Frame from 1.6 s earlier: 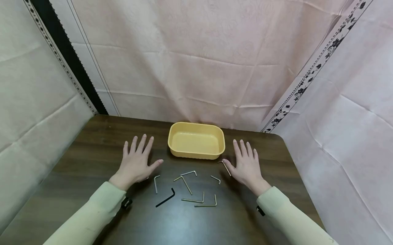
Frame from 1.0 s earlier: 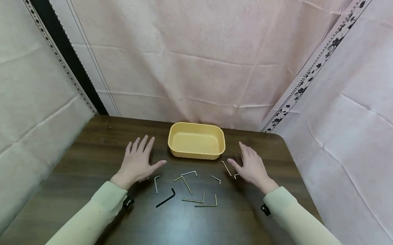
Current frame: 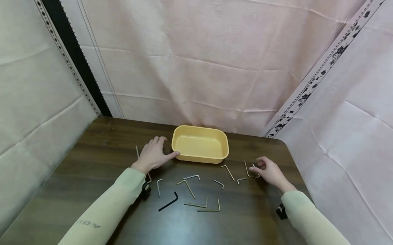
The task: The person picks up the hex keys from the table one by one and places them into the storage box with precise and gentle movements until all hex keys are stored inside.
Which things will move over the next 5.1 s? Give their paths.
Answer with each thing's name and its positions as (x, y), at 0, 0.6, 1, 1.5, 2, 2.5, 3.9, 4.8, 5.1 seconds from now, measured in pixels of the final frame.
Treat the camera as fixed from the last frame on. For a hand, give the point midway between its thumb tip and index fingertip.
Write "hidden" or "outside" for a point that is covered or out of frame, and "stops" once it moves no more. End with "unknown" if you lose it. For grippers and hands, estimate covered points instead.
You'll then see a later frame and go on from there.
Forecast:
silver hex key: (254, 167) (254, 167) (254, 167) (252, 167) (252, 167) (251, 162) (204, 144) (197, 154) (199, 154)
right hand: (252, 163) (252, 167) (252, 169) (253, 168) (252, 169) (252, 163) (206, 147) (197, 154) (200, 150)

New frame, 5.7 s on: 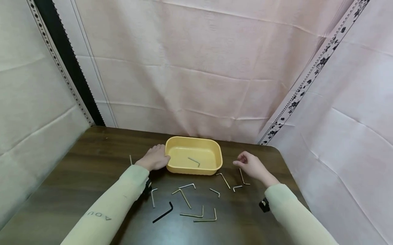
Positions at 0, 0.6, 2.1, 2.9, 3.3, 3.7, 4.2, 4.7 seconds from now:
gold hex key: (242, 178) (242, 178) (239, 172) (230, 150) (214, 148) (199, 150) (195, 155) (192, 157)
right hand: (235, 161) (239, 177) (239, 176) (230, 153) (215, 151) (200, 152) (196, 158) (194, 161)

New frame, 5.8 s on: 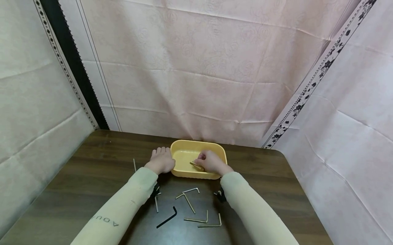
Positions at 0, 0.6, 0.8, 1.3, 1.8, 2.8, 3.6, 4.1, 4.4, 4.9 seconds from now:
small silver hex key: (241, 191) (241, 191) (241, 191) (241, 191) (241, 191) (239, 190) (235, 162) (209, 156) (201, 159) (197, 164)
right hand: (196, 162) (226, 160) (234, 169) (237, 184) (238, 189) (239, 190) (234, 164) (210, 157) (201, 160) (197, 165)

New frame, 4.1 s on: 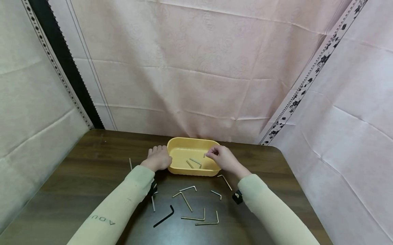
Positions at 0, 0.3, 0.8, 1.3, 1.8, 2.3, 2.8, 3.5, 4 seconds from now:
small silver hex key: (206, 154) (198, 158) (194, 162) (195, 164) (198, 165) stops
right hand: (206, 155) (198, 158) (194, 163) (195, 163) (206, 155) (224, 164) (227, 176) (225, 182) (227, 184)

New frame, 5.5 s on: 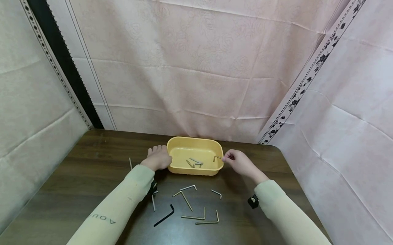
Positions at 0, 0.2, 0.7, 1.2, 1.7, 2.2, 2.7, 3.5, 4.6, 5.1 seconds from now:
gold hex key: (219, 158) (212, 155) (197, 152) (192, 156) (191, 161) (192, 165) stops
right hand: (222, 160) (216, 157) (201, 154) (196, 157) (196, 161) (196, 159) (206, 160) (219, 182) (218, 192) (218, 191)

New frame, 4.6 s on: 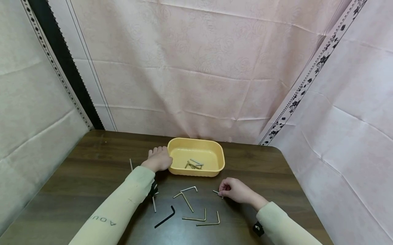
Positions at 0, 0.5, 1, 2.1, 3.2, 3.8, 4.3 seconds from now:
small silver hex key: (217, 193) (218, 193) (221, 178) (200, 153) (200, 162) stops
right hand: (218, 193) (219, 193) (220, 179) (201, 155) (200, 162) (199, 156) (204, 166)

